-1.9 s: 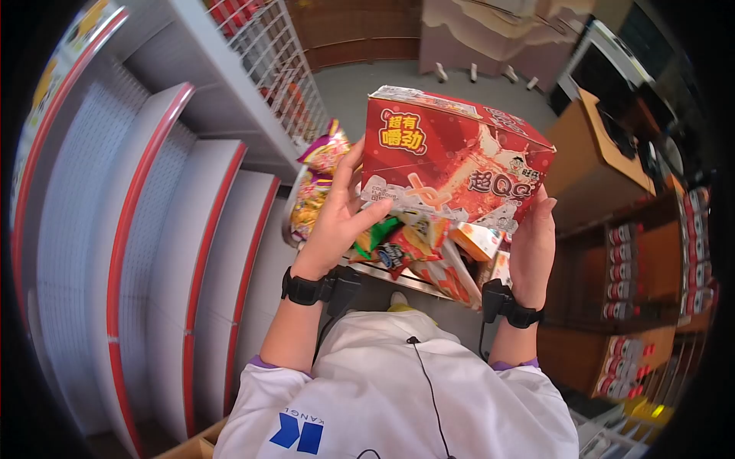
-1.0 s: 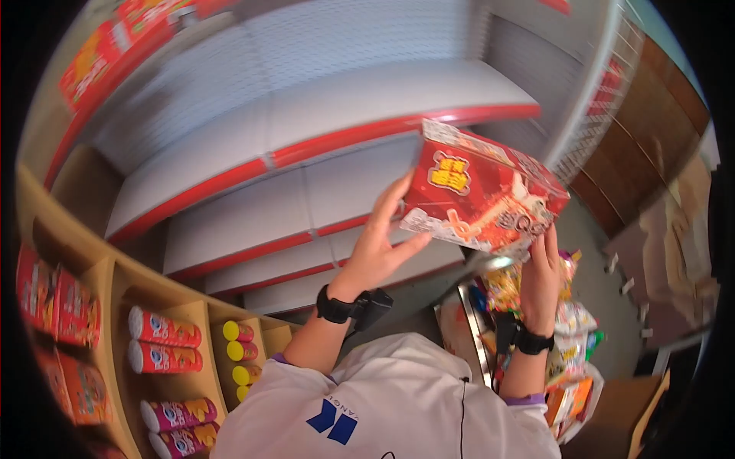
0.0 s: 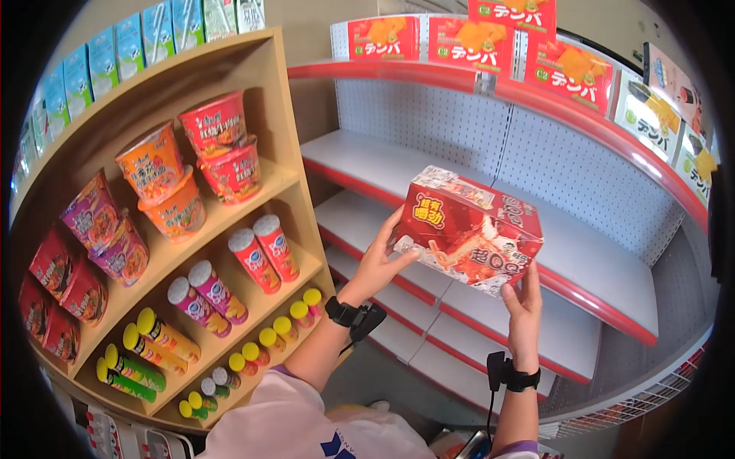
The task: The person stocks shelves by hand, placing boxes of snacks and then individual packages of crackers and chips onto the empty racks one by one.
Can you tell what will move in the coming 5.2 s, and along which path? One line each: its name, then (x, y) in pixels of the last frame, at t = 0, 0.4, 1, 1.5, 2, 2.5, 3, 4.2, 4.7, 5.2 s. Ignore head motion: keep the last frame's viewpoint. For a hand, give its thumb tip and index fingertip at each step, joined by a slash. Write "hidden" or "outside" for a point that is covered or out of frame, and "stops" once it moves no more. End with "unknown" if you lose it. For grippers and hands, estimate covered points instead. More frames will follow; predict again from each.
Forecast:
red QQ snack box: (467, 229) (421, 183) (433, 200) (431, 198) (379, 145) (303, 159) (279, 153) (303, 148) (352, 162) (352, 162)
left hand: (418, 254)/(403, 205) (389, 204)/(375, 172) (383, 197)/(369, 175) (384, 187)/(365, 165) (347, 174)/(329, 148) (309, 187)/(296, 163) (293, 178)/(272, 154) (303, 172)/(288, 154) (418, 205)/(413, 187) (512, 302)/(522, 286)
right hand: (505, 285)/(529, 254) (461, 224)/(479, 197) (450, 229)/(459, 213) (447, 233)/(455, 220) (406, 197)/(417, 173) (342, 201)/(360, 175) (307, 193)/(314, 171) (323, 197)/(336, 171) (436, 259)/(449, 244) (513, 413)/(523, 407)

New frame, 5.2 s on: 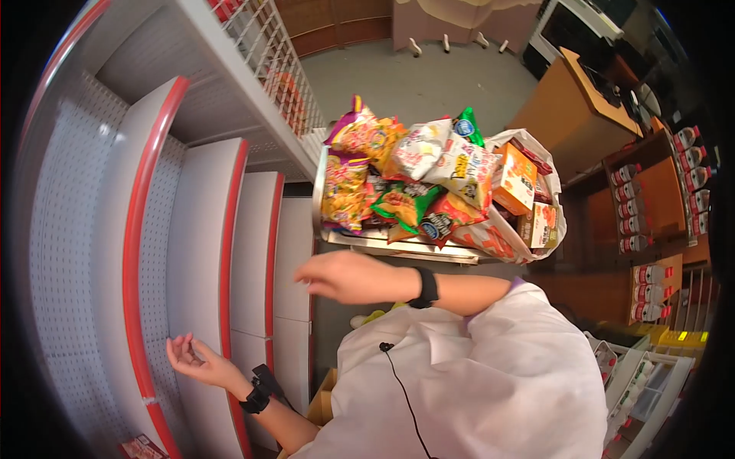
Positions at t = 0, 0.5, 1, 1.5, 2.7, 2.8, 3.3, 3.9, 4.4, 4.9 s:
orange and white snack box: (514, 179) (514, 179) (513, 168) (522, 161) (337, 380) (341, 381) outside (150, 444) outside (154, 456)
left hand: (191, 342)/(169, 340) (337, 205)/(334, 180) (388, 197)/(393, 186) (395, 201)/(400, 191) (352, 392)/(312, 369) (352, 394)/(311, 371) outside outside (172, 449)/(159, 458) (131, 394)/(127, 422)
right hand: (313, 291)/(300, 279) (531, 198)/(517, 205) (527, 187)/(506, 189) (537, 190)/(514, 189) (356, 389)/(320, 361) (362, 389)/(317, 363) (321, 351)/(286, 334) (318, 337)/(293, 323) (305, 356)/(279, 341) (335, 327)/(312, 313)

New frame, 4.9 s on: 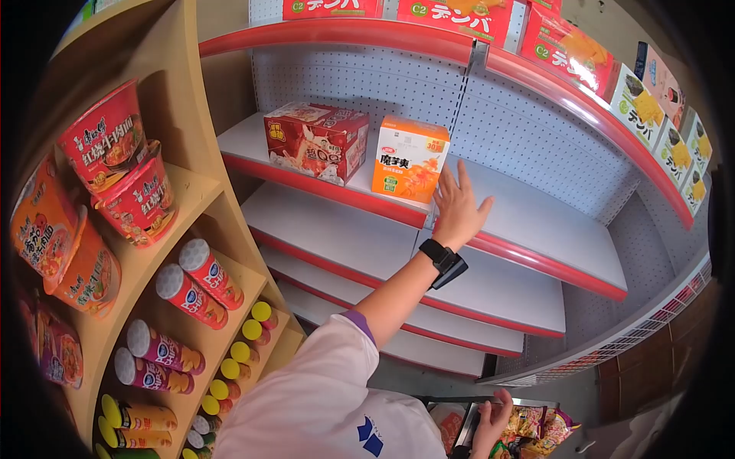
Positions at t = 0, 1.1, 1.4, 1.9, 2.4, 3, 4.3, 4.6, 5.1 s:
orange and white snack box: (410, 161) (525, 224) (525, 224) (525, 224) (525, 224) (525, 224) (386, 151) stops
brown and white snack box: outside outside outside outside outside outside (484, 168) (453, 169) (449, 168)
left hand: (489, 199)/(455, 161) (498, 303)/(504, 298) (521, 361)/(527, 360) (520, 394)/(525, 393) (503, 394)/(509, 392) (497, 392)/(505, 389) (393, 149)/(405, 116) (393, 148)/(397, 112) (390, 148)/(401, 110)
right hand: (487, 404)/(502, 390) (545, 433)/(555, 429) outside outside outside outside (508, 158)/(522, 146) (475, 153)/(485, 139) (469, 154)/(487, 140)

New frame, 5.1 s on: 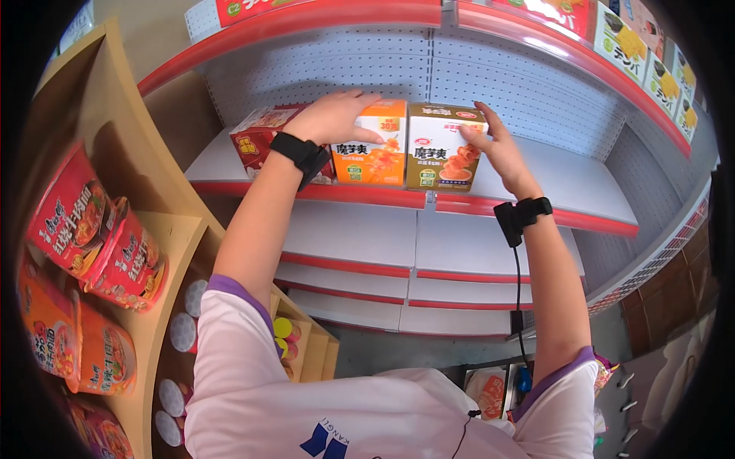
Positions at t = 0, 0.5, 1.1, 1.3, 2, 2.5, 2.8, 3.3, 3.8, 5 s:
orange and white snack box: (370, 143) (391, 132) (490, 177) stops
brown and white snack box: (444, 147) (452, 137) (507, 155) stops
left hand: (376, 141)/(377, 96) (384, 128)/(389, 82) (518, 286)/(537, 272) (521, 329)/(538, 316) (547, 391)/(559, 381) (547, 393)/(560, 383) (544, 390)/(557, 381) (541, 388)/(554, 378) (537, 390)/(550, 380) (537, 400)/(548, 389)
right hand: (462, 128)/(475, 107) (464, 137)/(491, 113) (506, 351)/(509, 339) (528, 399)/(530, 394) outside outside outside outside outside outside

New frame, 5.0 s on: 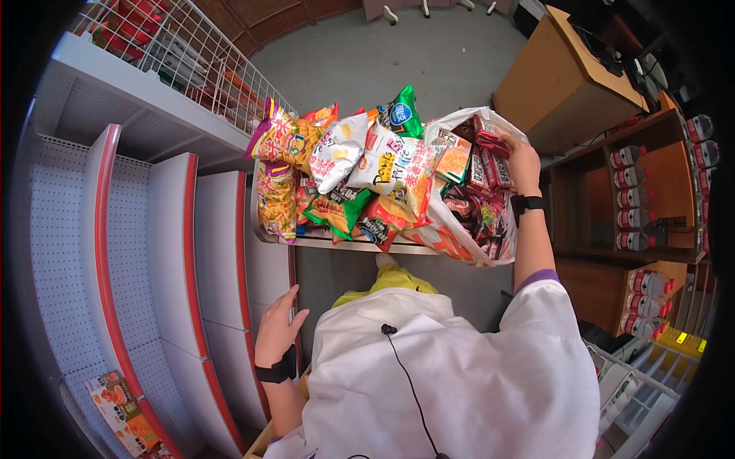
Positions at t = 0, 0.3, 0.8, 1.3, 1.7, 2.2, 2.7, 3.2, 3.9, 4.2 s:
red cracker pack: (491, 135) (486, 136) (509, 140) (294, 283) (295, 292) (298, 290) (298, 289) (281, 309) (206, 373) (103, 375)
red cracker pack: (500, 170) (500, 170) (500, 170) (500, 170) (497, 167) (497, 160) (500, 159) (501, 153) (566, 196) (434, 165)
red cracker pack: (479, 171) (479, 171) (479, 171) (479, 171) (476, 171) (477, 165) (480, 165) (493, 175) (523, 221) (355, 196)
left hand: (305, 313)/(295, 288) (311, 311)/(302, 284) (313, 306)/(305, 280) (263, 278)/(287, 259) (263, 295)/(267, 274) (269, 297)/(270, 275) (269, 296)/(271, 272) (256, 319)/(252, 293) (189, 367)/(180, 335) (87, 370)/(77, 358)
right hand: (507, 147)/(504, 134) (496, 156)/(498, 133) (526, 155)/(528, 140) (339, 304)/(311, 289) (515, 183)/(508, 188) (507, 164)/(505, 169) (511, 162)/(510, 165) (522, 166)/(510, 167) (565, 238)/(548, 203) (428, 226)/(416, 181)

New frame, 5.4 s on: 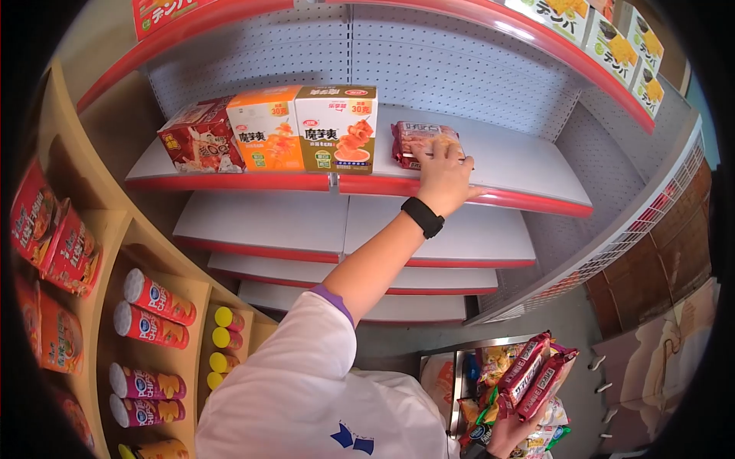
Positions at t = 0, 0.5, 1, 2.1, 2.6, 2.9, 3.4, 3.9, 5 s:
red cracker pack: (547, 384) (529, 332) (469, 272) (420, 314) (466, 230) (492, 175) (491, 147) (477, 157) (477, 157)
red cracker pack: (523, 367) (491, 324) (426, 258) (393, 294) (384, 301) (376, 306) (371, 306) (350, 299) (352, 303)
left hand: (479, 195)/(466, 162) (474, 252)/(473, 223) (431, 293)/(422, 238) (382, 312)/(379, 284) (359, 309)/(350, 282) (355, 322)/(339, 288) (351, 325)/(339, 292) (332, 320)/(320, 289) (335, 323)/(322, 294)
right hand: (546, 403)/(542, 381) (535, 355)/(530, 334) (474, 296)/(486, 280) (439, 299)/(447, 260) (506, 216)/(503, 197) (529, 175)/(521, 171) (518, 137)/(524, 146) (432, 140)/(437, 109) (442, 137)/(439, 118)

